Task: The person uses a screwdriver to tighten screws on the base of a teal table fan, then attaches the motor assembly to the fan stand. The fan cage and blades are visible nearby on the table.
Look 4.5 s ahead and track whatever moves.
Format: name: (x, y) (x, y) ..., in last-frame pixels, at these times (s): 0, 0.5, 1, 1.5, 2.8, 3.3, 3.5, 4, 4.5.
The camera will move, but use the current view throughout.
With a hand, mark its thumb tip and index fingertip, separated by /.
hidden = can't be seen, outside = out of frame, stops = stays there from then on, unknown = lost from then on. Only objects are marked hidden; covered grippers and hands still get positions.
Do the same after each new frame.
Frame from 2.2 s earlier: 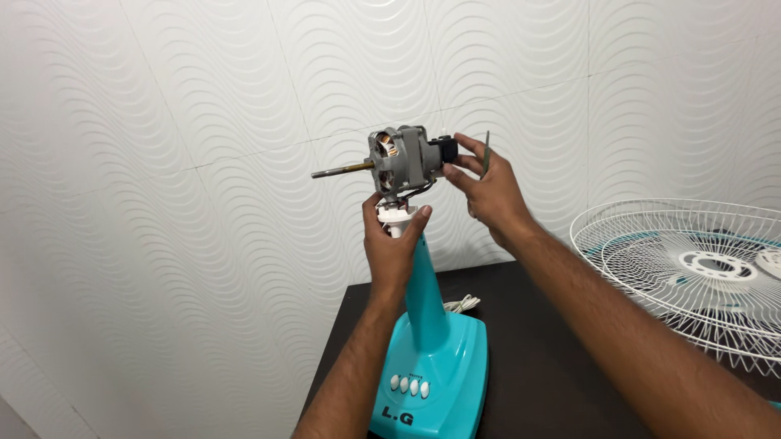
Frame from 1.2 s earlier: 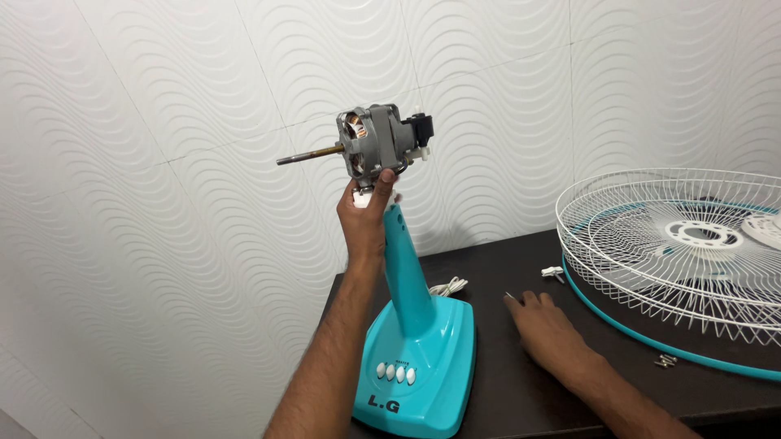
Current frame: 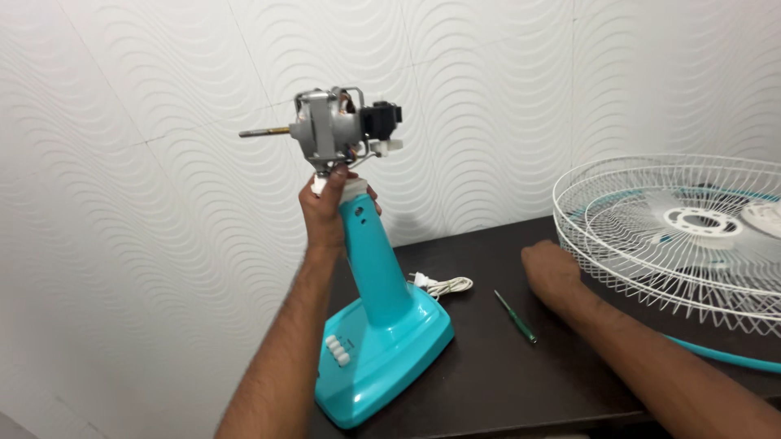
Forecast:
green screwdriver: (516, 317) (516, 317) (516, 317) (516, 317) (516, 317) (486, 283) (416, 229) (377, 215) (367, 222)
white wing screw: (497, 243) (447, 223) (376, 210) (366, 208) (525, 286) (533, 283) stops
left hand: (341, 167)/(352, 175) (315, 155)/(334, 169) (315, 158)/(334, 166) (320, 159)/(335, 166) (324, 163)/(341, 170) stops
right hand: (539, 264)/(538, 262) (441, 232)/(450, 228) (369, 218)/(382, 213) (361, 214)/(368, 199) (523, 292)/(539, 294) (495, 302)/(501, 283) (437, 240)/(420, 220) (380, 217)/(398, 229) (375, 232)/(384, 241)

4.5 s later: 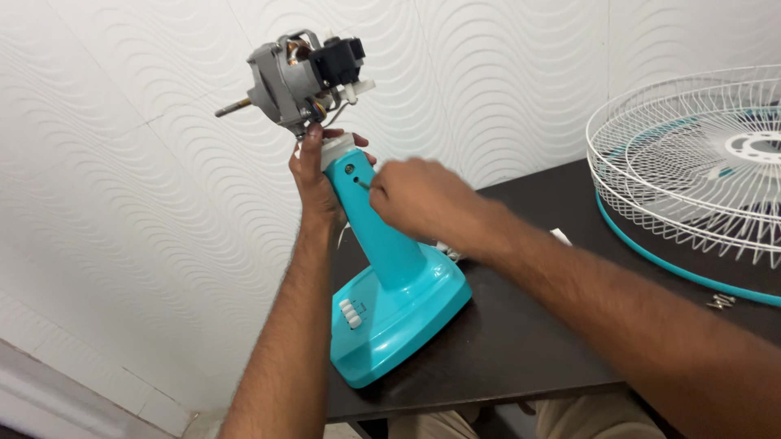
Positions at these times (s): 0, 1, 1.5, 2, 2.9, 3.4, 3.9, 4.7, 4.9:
green screwdriver: (366, 187) (366, 187) (366, 187) (377, 182) (427, 179) (541, 261) (547, 289) stops
white wing screw: (560, 237) (560, 237) (560, 237) (560, 237) (560, 237) (560, 237) (555, 240) (375, 169) (367, 174)
left hand: (314, 131)/(337, 135) (315, 133)/(341, 135) (316, 131)/(339, 135) (321, 129)/(343, 132) (355, 125)/(353, 136) (357, 120)/(355, 130) (357, 123)/(352, 132) (344, 127)/(347, 141) (346, 128)/(348, 143)
right hand: (377, 197)/(389, 206) (379, 177)/(381, 172) (370, 194)/(386, 206) (375, 194)/(381, 200) (431, 196)/(437, 207) (527, 282)/(552, 271) (551, 251)/(552, 238) (369, 179)/(371, 155) (367, 185)/(363, 164)

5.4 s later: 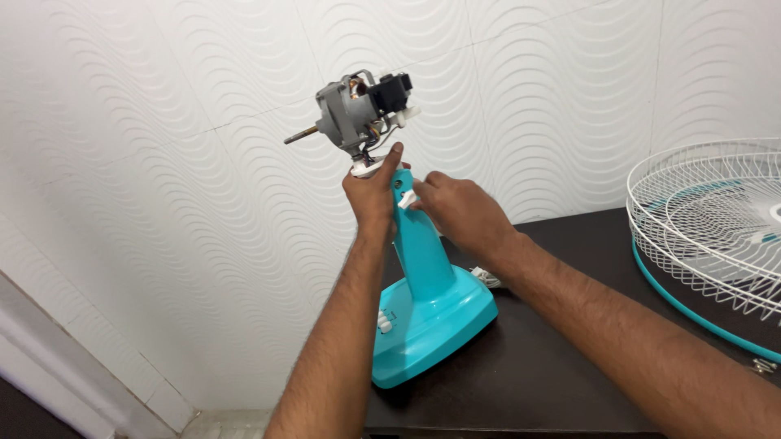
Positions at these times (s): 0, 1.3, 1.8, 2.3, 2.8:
left hand: (399, 148)/(396, 159) (410, 149)/(402, 155) (413, 151)/(405, 157) (417, 153)/(407, 156) (418, 156)/(410, 160)
right hand: (414, 209)/(424, 197) (412, 190)/(422, 214) (407, 206)/(436, 208) (410, 208)/(441, 198) (419, 194)/(442, 205)

